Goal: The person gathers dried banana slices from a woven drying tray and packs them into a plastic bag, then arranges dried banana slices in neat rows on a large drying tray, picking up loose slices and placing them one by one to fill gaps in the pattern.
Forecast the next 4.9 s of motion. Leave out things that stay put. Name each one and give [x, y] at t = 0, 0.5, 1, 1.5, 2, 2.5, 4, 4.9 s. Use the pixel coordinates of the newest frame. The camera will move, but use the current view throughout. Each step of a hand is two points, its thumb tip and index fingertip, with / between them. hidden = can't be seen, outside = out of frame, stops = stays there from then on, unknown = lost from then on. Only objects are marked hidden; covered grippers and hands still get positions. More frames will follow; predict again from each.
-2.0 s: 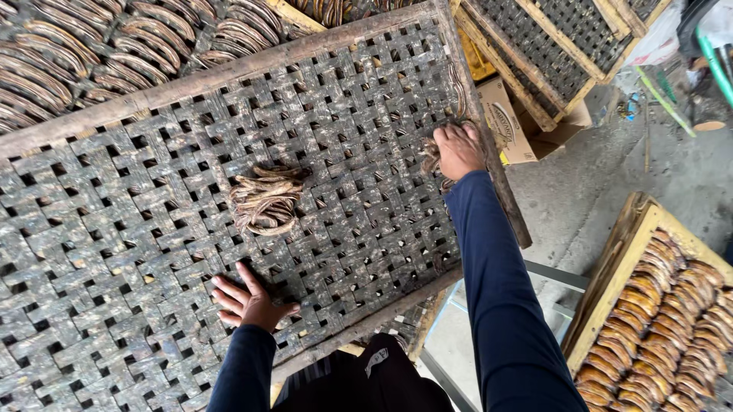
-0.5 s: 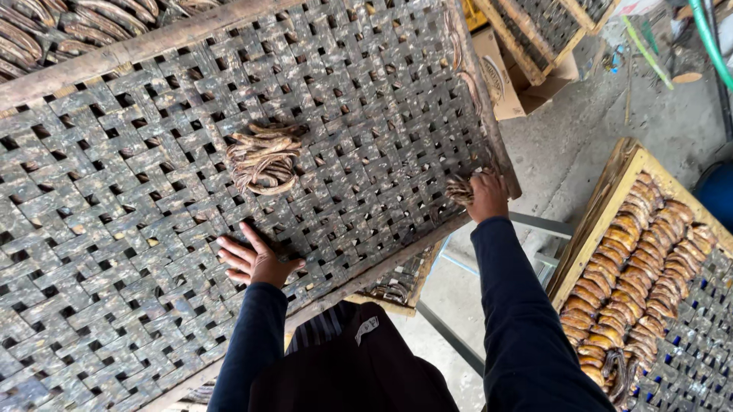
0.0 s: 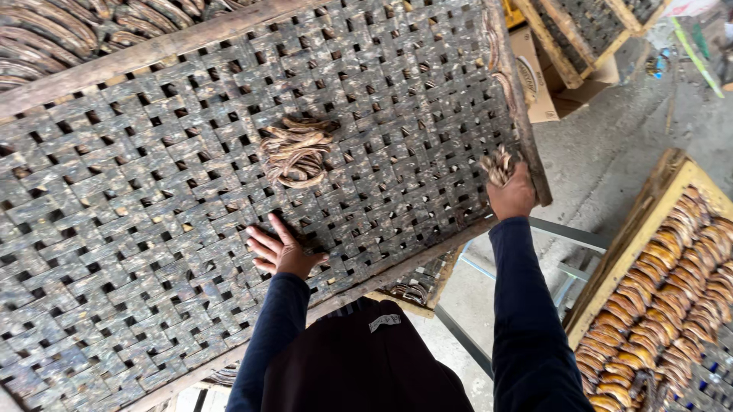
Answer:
handful of dried banana slices: [499, 167] [300, 187] hidden hidden hidden hidden hidden hidden
small bunch of thin banana slices: [494, 48] [494, 48] [494, 48] [494, 48] [494, 48] [480, 49] [515, 192] [502, 204]
left hand: [330, 256]/[265, 214] [327, 258]/[257, 218] [319, 267]/[252, 226] [312, 273]/[245, 233] [310, 277]/[243, 241] [254, 261]/[239, 237] [303, 274]/[234, 233] [304, 276]/[236, 237]
right hand: [486, 179]/[502, 164] [270, 234]/[280, 168] [513, 151]/[549, 156] [501, 164]/[511, 165] [472, 118]/[484, 112] [488, 67]/[486, 71] [494, 201]/[511, 197] [479, 214]/[500, 215]

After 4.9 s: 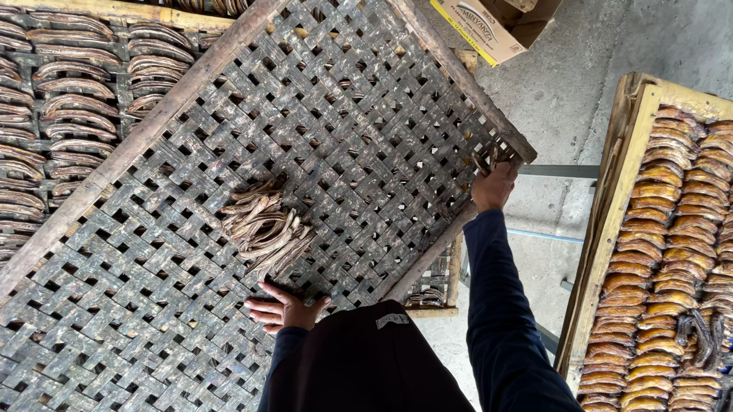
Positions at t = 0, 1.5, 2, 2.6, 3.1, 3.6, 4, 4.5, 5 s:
pile of dried banana slices: [267, 228] [267, 228] [259, 236] [269, 247] [291, 282] [347, 350] outside outside outside
small bunch of thin banana slices: [488, 160] [339, 218] hidden hidden hidden hidden hidden hidden hidden
left hand: [330, 293]/[254, 283] [327, 265]/[261, 270] [274, 260]/[298, 237] [261, 266]/[289, 222] [274, 282]/[307, 241] [302, 315]/[325, 270] [297, 382]/[279, 342] outside/[345, 409] outside
right hand: [478, 169]/[500, 162] [348, 219]/[342, 205] [247, 229]/[242, 188] [309, 269]/[272, 207] [327, 300]/[301, 234] [366, 331]/[352, 292] [333, 368]/[295, 338] [365, 383]/[337, 362] outside

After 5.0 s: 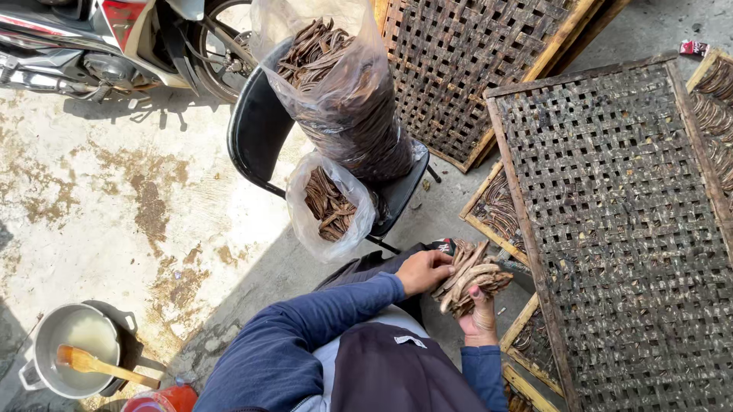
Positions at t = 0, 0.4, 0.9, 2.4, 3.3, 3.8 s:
pile of dried banana slices: [471, 278] [455, 297] [353, 245] [352, 224] [352, 225] [346, 231]
small clear plastic bag: [329, 207] [329, 207] [329, 207] [354, 221] [357, 221] [352, 217]
left hand: [452, 271]/[451, 264] [436, 284]/[436, 281] [331, 236]/[357, 235] [336, 228]/[331, 242] [337, 238]/[327, 251] [332, 237]/[319, 251]
right hand: [475, 291]/[471, 266] [450, 305]/[454, 282] [341, 264]/[351, 227] [330, 220]/[348, 182] [336, 222]/[345, 200] [323, 215]/[329, 177]

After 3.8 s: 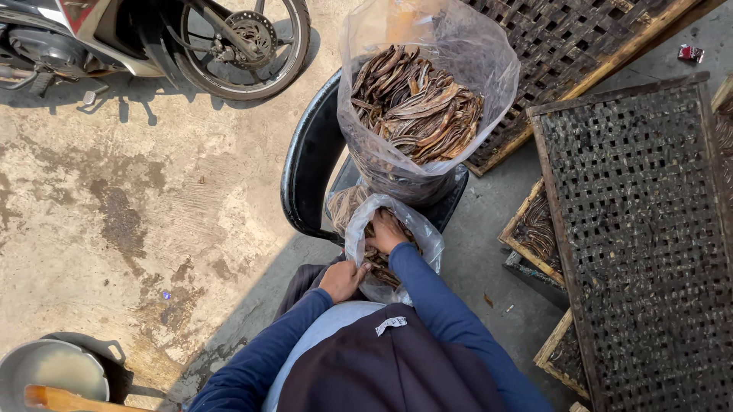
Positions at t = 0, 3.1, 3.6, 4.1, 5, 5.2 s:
dark-framed woven drying tray: [641, 257] [679, 306] [712, 294] outside outside outside
left hand: [370, 264]/[354, 277] [653, 38]/[615, 39] unknown
right hand: [360, 242]/[365, 199] [660, 357]/[668, 363] [622, 366]/[629, 357] outside outside outside

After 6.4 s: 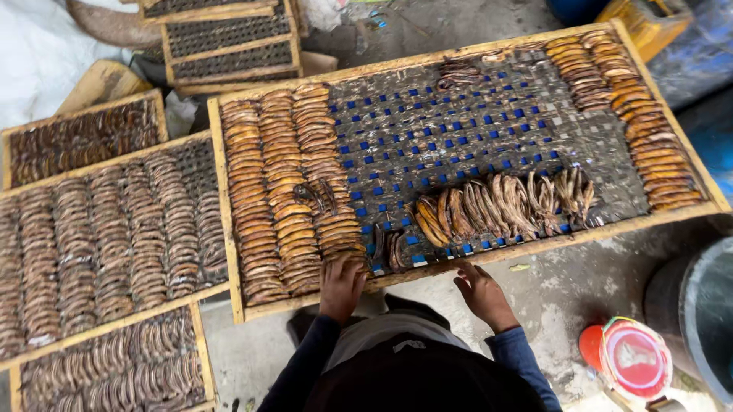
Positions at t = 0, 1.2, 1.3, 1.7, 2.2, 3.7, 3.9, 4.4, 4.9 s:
bunch of dark banana slices: [396, 248] [395, 228] [385, 226] [345, 272] [335, 283] [344, 281] [347, 276] [356, 261] [333, 273]
single dark banana slice: [378, 240] [378, 240] [378, 240] [375, 239] [372, 238] [375, 272] stops
left hand: [364, 275]/[360, 264] [358, 257]/[356, 249] [366, 252]/[365, 243] [335, 258]/[336, 259] [333, 270]/[323, 266] [337, 266]/[342, 261] [333, 264]/[345, 256] [348, 259]/[354, 254] [332, 267]/[330, 260]
right hand: [457, 278]/[458, 265] [391, 239]/[395, 225] [383, 237]/[386, 220] [380, 238]/[363, 229] [386, 266]/[383, 256] [384, 259]/[381, 255] [382, 252]/[379, 245] [369, 256]/[370, 249] [385, 257]/[379, 248]

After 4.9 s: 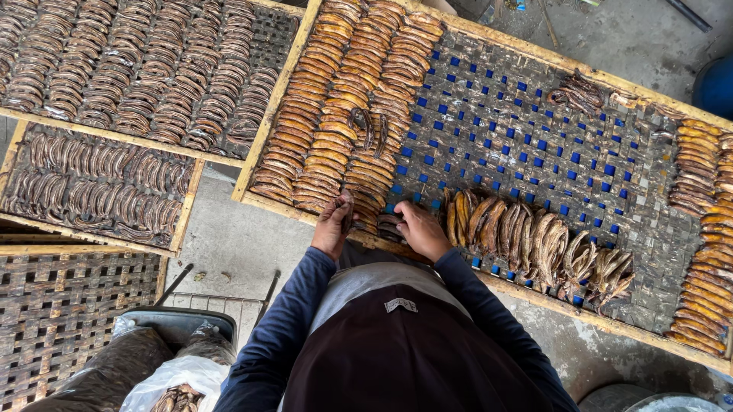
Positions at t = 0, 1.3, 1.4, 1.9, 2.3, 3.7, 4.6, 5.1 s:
bunch of dark banana slices: [346, 211] [388, 205] [391, 199] [378, 197] [392, 212] [399, 211] stops
single dark banana slice: [381, 133] [381, 133] [381, 133] [381, 133] [381, 133] [381, 133] [371, 124] [379, 153]
left hand: [346, 205]/[349, 198] [394, 199]/[393, 190] [397, 194]/[400, 187] [381, 192]/[385, 187] [388, 218]/[390, 200] [390, 199]/[386, 197] [355, 188]/[353, 186] [368, 176]/[368, 171]
right hand: [398, 225]/[398, 214] [404, 207]/[409, 196] [400, 207]/[405, 195] [405, 214]/[404, 207] [404, 214]/[401, 207] [412, 207]/[414, 201] [355, 138]/[353, 123] [377, 158]/[390, 128]

